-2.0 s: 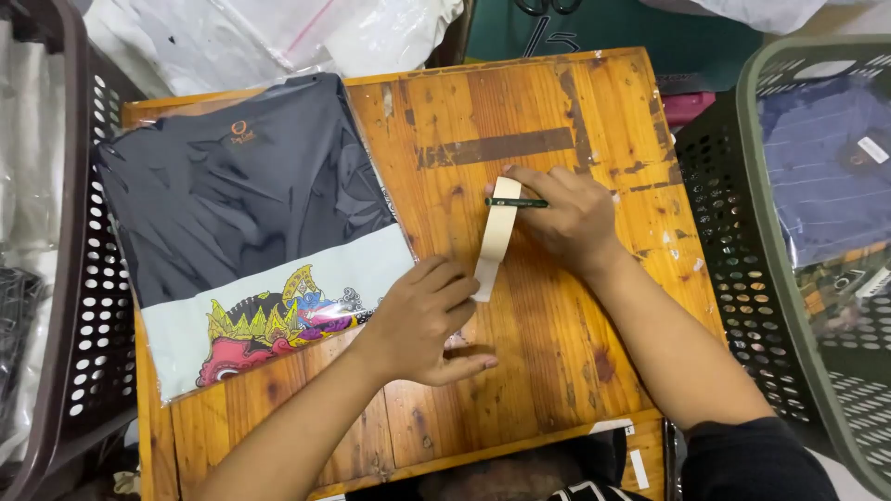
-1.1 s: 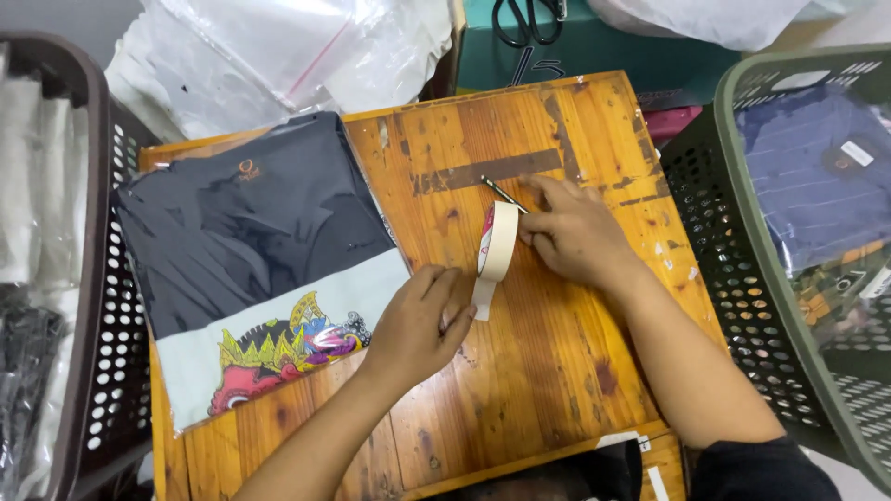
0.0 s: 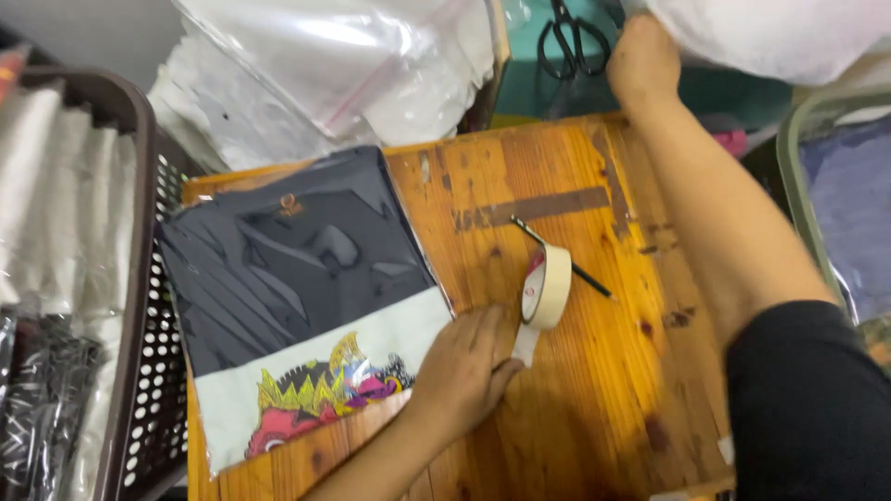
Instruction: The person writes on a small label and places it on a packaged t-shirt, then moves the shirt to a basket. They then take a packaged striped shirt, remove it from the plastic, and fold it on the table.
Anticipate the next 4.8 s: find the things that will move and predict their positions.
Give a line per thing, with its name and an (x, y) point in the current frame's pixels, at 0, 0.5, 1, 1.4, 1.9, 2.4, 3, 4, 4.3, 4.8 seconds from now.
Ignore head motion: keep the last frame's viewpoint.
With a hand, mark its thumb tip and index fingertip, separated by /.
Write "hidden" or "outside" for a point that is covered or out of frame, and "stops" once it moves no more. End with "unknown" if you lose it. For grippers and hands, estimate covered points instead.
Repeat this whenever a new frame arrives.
roll of masking tape: (547, 287) (547, 287) (547, 287) (547, 287) (547, 287) (547, 287) (580, 182) (578, 6) outside hidden
small dark cutter: (638, 170) (657, 315) (583, 342) (576, 334) (565, 334) (583, 352) (610, 203) hidden hidden hidden
left hand: (522, 361)/(502, 309) (517, 363)/(511, 339) (516, 365)/(507, 310) (514, 363)/(501, 304) (516, 363)/(496, 300) (515, 365)/(500, 299) (514, 369)/(500, 303) (515, 355)/(505, 295) (514, 353)/(501, 299) (506, 383)/(511, 369)
right hand: (634, 49)/(627, 46) (678, 343)/(634, 309) (599, 332)/(600, 367) (586, 331)/(578, 355) (574, 327)/(568, 352) (588, 353)/(570, 351) (562, 215)/(598, 215) (591, 8)/(608, 0) (565, 4)/outside (560, 284)/(583, 264)

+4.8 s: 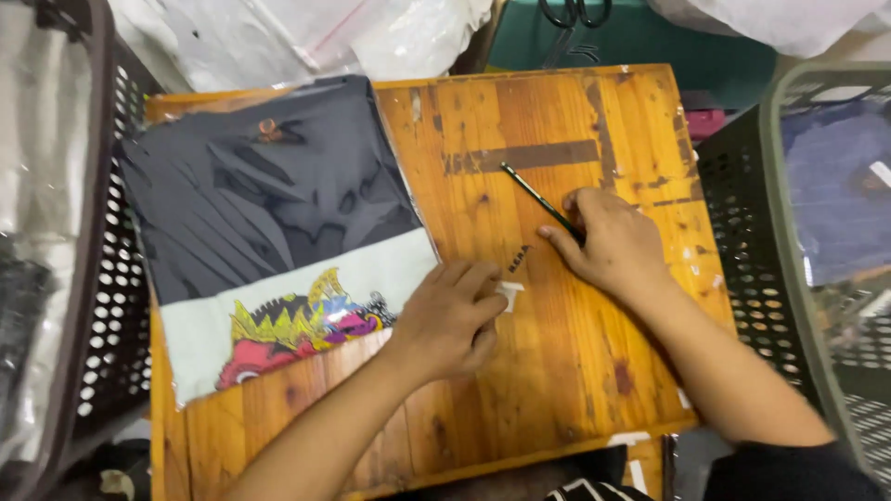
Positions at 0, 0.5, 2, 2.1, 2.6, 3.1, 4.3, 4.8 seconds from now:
dark green pencil: (546, 205) (637, 175) (602, 305) (603, 307) (609, 301) (610, 302) (605, 303) (608, 295)
left hand: (490, 325)/(495, 313) (475, 312)/(491, 264) (475, 290)/(477, 276) stops
right hand: (548, 233)/(572, 214) (638, 207)/(626, 207) (506, 303)/(519, 306) (508, 304)/(521, 307) (512, 300)/(526, 304) (515, 297)/(527, 302) (511, 295)/(524, 297) (515, 290)/(528, 295)

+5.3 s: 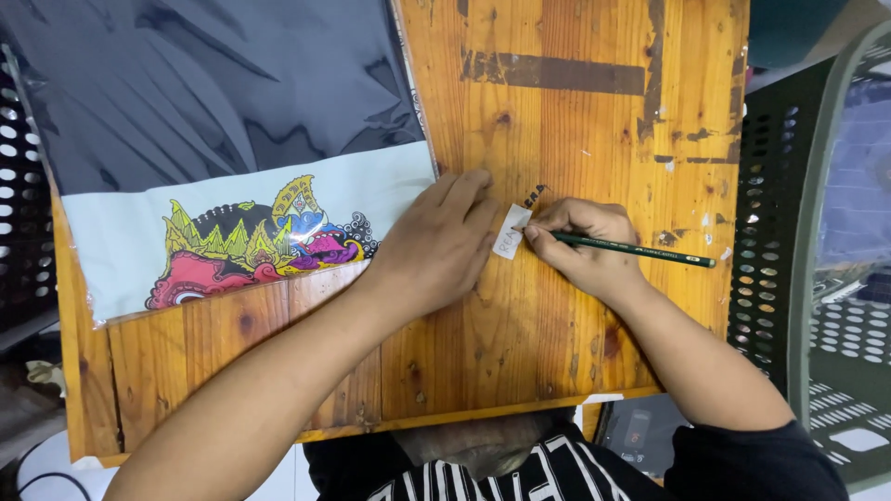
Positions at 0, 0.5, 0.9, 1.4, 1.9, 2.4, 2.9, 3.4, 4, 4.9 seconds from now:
dark green pencil: (620, 246) (623, 249) (624, 252) (619, 241) (626, 250) (587, 252) (571, 258) (633, 273) (647, 280) (538, 268)
small masking tape label: (511, 231) (511, 231) (511, 231) (511, 231) (511, 231) (513, 233) (510, 240) (547, 220) (531, 221) (371, 230)
left hand: (488, 232)/(490, 207) (488, 232)/(494, 207) (488, 230)/(493, 206) (489, 230)/(493, 206) (488, 232)/(492, 205) (467, 223)/(489, 188) (470, 233)/(489, 207) (531, 281)/(514, 213) (503, 229)/(523, 244) (363, 234)/(367, 244)
right hand: (527, 230)/(536, 237) (531, 232)/(543, 237) (533, 230)/(544, 235) (529, 223)/(537, 228) (538, 226)/(544, 230) (525, 207)/(519, 196) (529, 208)/(527, 219) (550, 227)/(603, 216) (556, 214)/(607, 189) (386, 212)/(461, 195)

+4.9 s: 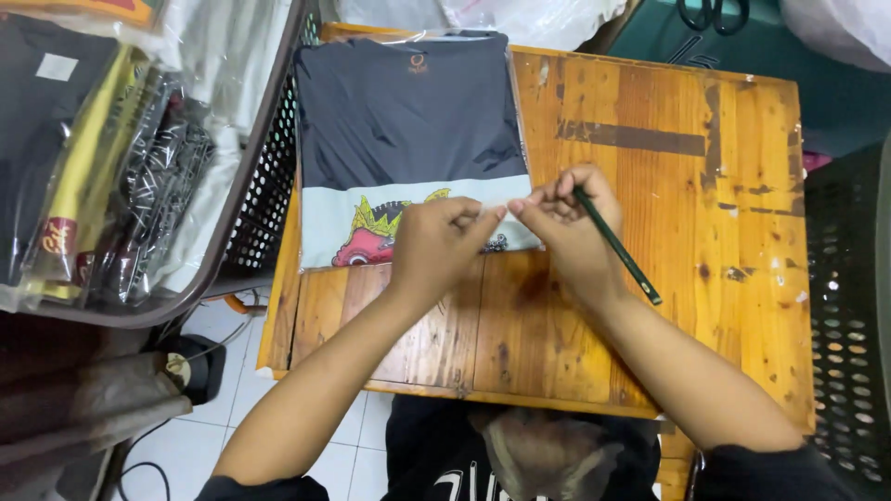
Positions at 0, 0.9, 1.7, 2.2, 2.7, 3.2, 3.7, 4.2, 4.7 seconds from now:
packaged navy t-shirt with colorful print: (412, 150) (412, 150) (435, 169) (444, 258) (361, 232) outside outside outside outside
dark green pencil: (613, 241) (553, 235) (571, 253) (625, 238) (572, 205) outside (111, 98) (237, 167) (561, 236)
small masking tape label: (498, 209) (473, 216) (519, 208) hidden hidden hidden (15, 59) outside outside
left hand: (493, 211)/(492, 221) (438, 211)/(429, 222) (400, 273)/(344, 231) (353, 314)/(349, 289) (273, 329)/(257, 291) outside outside outside (38, 153)/(11, 94)
right hand: (510, 197)/(560, 190) (536, 194)/(553, 192) (563, 218)/(575, 217) (564, 242)/(588, 212) (492, 195)/(524, 175) outside (15, 47)/outside (191, 137)/(147, 62) (515, 213)/(530, 186)

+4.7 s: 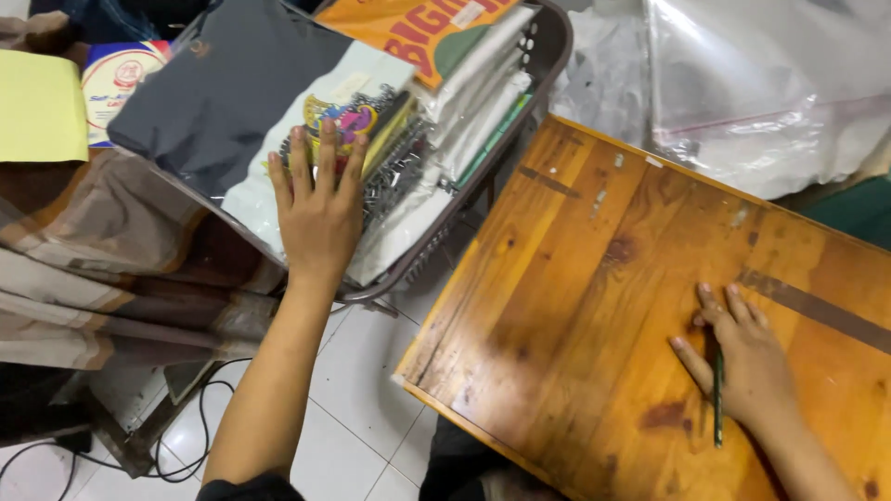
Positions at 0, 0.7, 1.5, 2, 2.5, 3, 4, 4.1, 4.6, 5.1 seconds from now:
dark green pencil: (718, 383) (737, 394) (860, 437) (875, 408) (810, 380) (864, 394) outside outside hidden hidden
left hand: (354, 172)/(365, 134) (645, 339)/(646, 282) (647, 318)/(630, 270) (655, 327)/(636, 279) (647, 314)/(635, 261) (648, 317)/(629, 272) (635, 312)/(618, 272) (639, 311)/(624, 270) (648, 307)/(630, 273) (651, 312)/(633, 275)
right hand: (675, 340)/(699, 321) (726, 342)/(757, 346) (823, 393)/(828, 359) (854, 387)/(857, 351) (763, 353)/(823, 340) (849, 387)/(824, 340) outside outside outside (888, 287)/outside

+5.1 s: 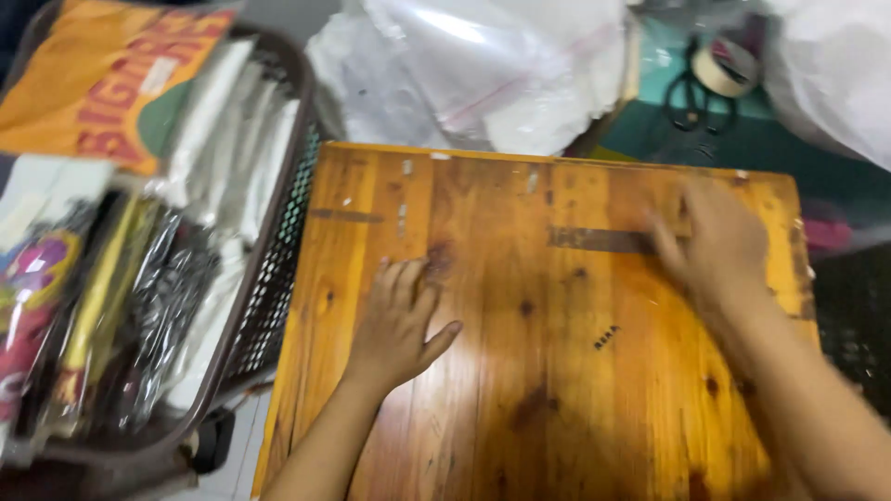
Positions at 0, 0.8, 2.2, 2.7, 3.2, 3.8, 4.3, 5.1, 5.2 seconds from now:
packaged blue striped shirt: outside outside outside outside outside outside outside (528, 416) (517, 429)
right hand: (648, 210)/(684, 218) (642, 391)/(663, 352) (705, 380)/(734, 340) (720, 385)/(735, 330) outside outside outside outside/(691, 493) outside/(659, 499)

